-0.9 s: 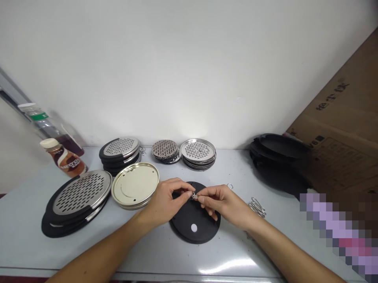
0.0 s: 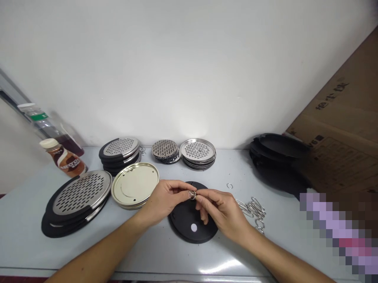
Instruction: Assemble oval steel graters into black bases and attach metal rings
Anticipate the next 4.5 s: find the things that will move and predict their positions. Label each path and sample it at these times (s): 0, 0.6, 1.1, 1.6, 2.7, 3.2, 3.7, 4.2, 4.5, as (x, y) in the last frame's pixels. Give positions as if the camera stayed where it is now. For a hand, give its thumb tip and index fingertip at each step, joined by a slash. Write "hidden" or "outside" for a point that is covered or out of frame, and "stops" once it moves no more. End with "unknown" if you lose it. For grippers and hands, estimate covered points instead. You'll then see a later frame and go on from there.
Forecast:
assembled steel grater with black base: (194, 214) (194, 214) (194, 214) (194, 214) (194, 214) (194, 214) (191, 227) stops
metal ring hook: (193, 195) (193, 199) (191, 193) (195, 187) (198, 195) (194, 191) (193, 203) (190, 189) (188, 189)
left hand: (194, 193)/(197, 190) (195, 197)/(197, 195) (188, 192)/(192, 192) (192, 187)/(196, 187) (192, 194)/(197, 193) (189, 191)/(196, 190) (189, 202)/(195, 201) (185, 189)/(191, 188) (183, 190)/(189, 190)
right hand: (198, 198)/(192, 204) (204, 207)/(194, 200) (203, 205)/(195, 200) (203, 191)/(197, 190) (197, 201)/(199, 194) (198, 191)/(195, 193) (197, 205)/(192, 207) (198, 193)/(190, 191) (198, 193)/(188, 193)

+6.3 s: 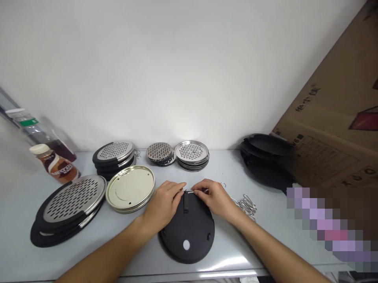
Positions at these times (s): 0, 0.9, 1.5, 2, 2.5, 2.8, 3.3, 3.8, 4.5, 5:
assembled steel grater with black base: (187, 226) (192, 225) (200, 217) (185, 197) (190, 207) (156, 202) (76, 182) (72, 193) (67, 195) (67, 195)
metal ring hook: (189, 191) (195, 182) (198, 179) (198, 166) hidden hidden hidden hidden hidden hidden
left hand: (182, 191)/(189, 184) (194, 206)/(198, 188) (197, 211)/(191, 176) (197, 219)/(202, 187) (188, 197)/(189, 177) (147, 168)/(149, 159) (76, 166)/(79, 163) (75, 172)/(73, 172) (155, 184)/(150, 190) (150, 189)/(154, 186)
right hand: (196, 190)/(191, 191) (216, 174)/(198, 172) (233, 156)/(203, 160) (239, 157)/(209, 152) (206, 173)/(204, 178) (200, 180)/(198, 186) (193, 190)/(191, 195) (193, 193)/(189, 196) (197, 190)/(193, 193) (197, 191)/(193, 194)

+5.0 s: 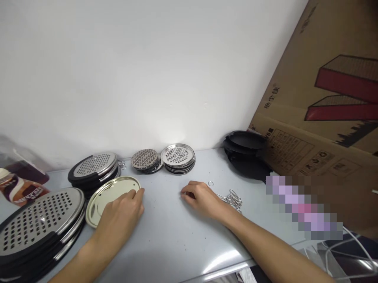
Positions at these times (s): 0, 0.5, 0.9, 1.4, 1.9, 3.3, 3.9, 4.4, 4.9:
shiny gold metal tray: (113, 200) (119, 194) (183, 211) (182, 217) (177, 217) stops
small perforated steel disc: (145, 159) (145, 159) (145, 159) (145, 159) (145, 159) (147, 160) (145, 160) (149, 157) (168, 205)
left hand: (137, 200)/(141, 197) (138, 200)/(150, 188) (198, 233)/(209, 229) (178, 254)/(177, 187) (178, 252)/(178, 194) (154, 166)/(143, 155) (154, 166)/(141, 157) (160, 168)/(145, 147) (168, 234)/(174, 196)
right hand: (185, 194)/(182, 198) (188, 190)/(185, 194) (192, 187)/(195, 197) (192, 190)/(191, 196) (185, 197)/(182, 188) unknown

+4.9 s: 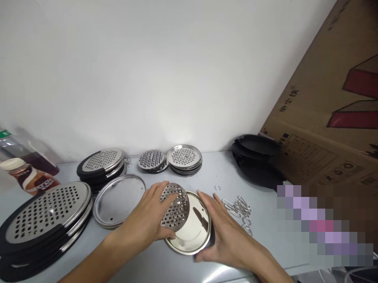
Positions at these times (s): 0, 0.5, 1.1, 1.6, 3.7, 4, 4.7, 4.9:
small perforated steel disc: (172, 207) (183, 215) (183, 219) (184, 216) (181, 225) stops
left hand: (171, 237)/(179, 198) (182, 244)/(189, 203) (183, 245)/(190, 207) (184, 242)/(191, 206) (160, 199)/(171, 186) (157, 179)/(157, 165) (170, 167)/(166, 155) (185, 168)/(185, 168)

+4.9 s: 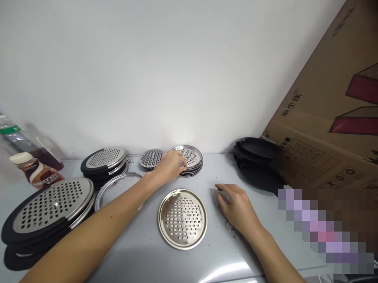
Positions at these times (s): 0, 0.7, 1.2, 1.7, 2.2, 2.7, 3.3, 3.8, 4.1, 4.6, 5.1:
rimmed perforated steel grater lid: (186, 156) (185, 153) (176, 201) (183, 214) (183, 219) (184, 216) (182, 214) stops
black plastic base: (259, 149) (259, 149) (259, 149) (259, 149) (259, 149) (259, 149) (259, 149) (259, 149) (256, 146) (253, 146) (251, 166)
left hand: (186, 168)/(186, 168) (174, 159)/(176, 159) (156, 185)/(161, 186) (161, 200)/(166, 184) (169, 254)/(165, 192) (172, 250)/(171, 199) (170, 248)/(177, 207) (170, 243)/(184, 205) (171, 237)/(184, 204) (171, 237)/(184, 205) (175, 251)/(181, 205)
right hand: (219, 192)/(214, 187) (194, 258)/(187, 202) (196, 244)/(198, 185) (200, 253)/(204, 187) (197, 255)/(195, 192) (199, 247)/(197, 197) (197, 249)/(194, 198) (200, 246)/(195, 196) (253, 148)/(252, 143) (252, 139)/(254, 135) (268, 151)/(264, 146)

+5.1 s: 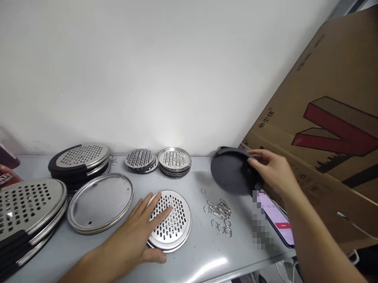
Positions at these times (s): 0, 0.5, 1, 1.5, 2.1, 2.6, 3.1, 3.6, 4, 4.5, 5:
black plastic base: (235, 171) (205, 194) (192, 209) (183, 217) (180, 221) (179, 223) (178, 220) (174, 214) (174, 222) stops
left hand: (162, 258)/(170, 209) (163, 254)/(168, 203) (163, 253)/(167, 202) (160, 263)/(168, 207) (157, 257)/(162, 197) (164, 254)/(164, 196) (158, 242)/(163, 197) (154, 209)/(156, 189) (155, 212)/(161, 199) (155, 214)/(160, 201) (155, 215)/(161, 204)
right hand: (249, 158)/(247, 153) (215, 179)/(212, 173) (203, 189)/(199, 185) (193, 222)/(194, 197) (194, 247)/(196, 198) (192, 251)/(195, 198) (189, 252)/(191, 213) (197, 216)/(192, 203) (195, 217)/(192, 208) (196, 218)/(192, 208) (221, 207)/(213, 205)

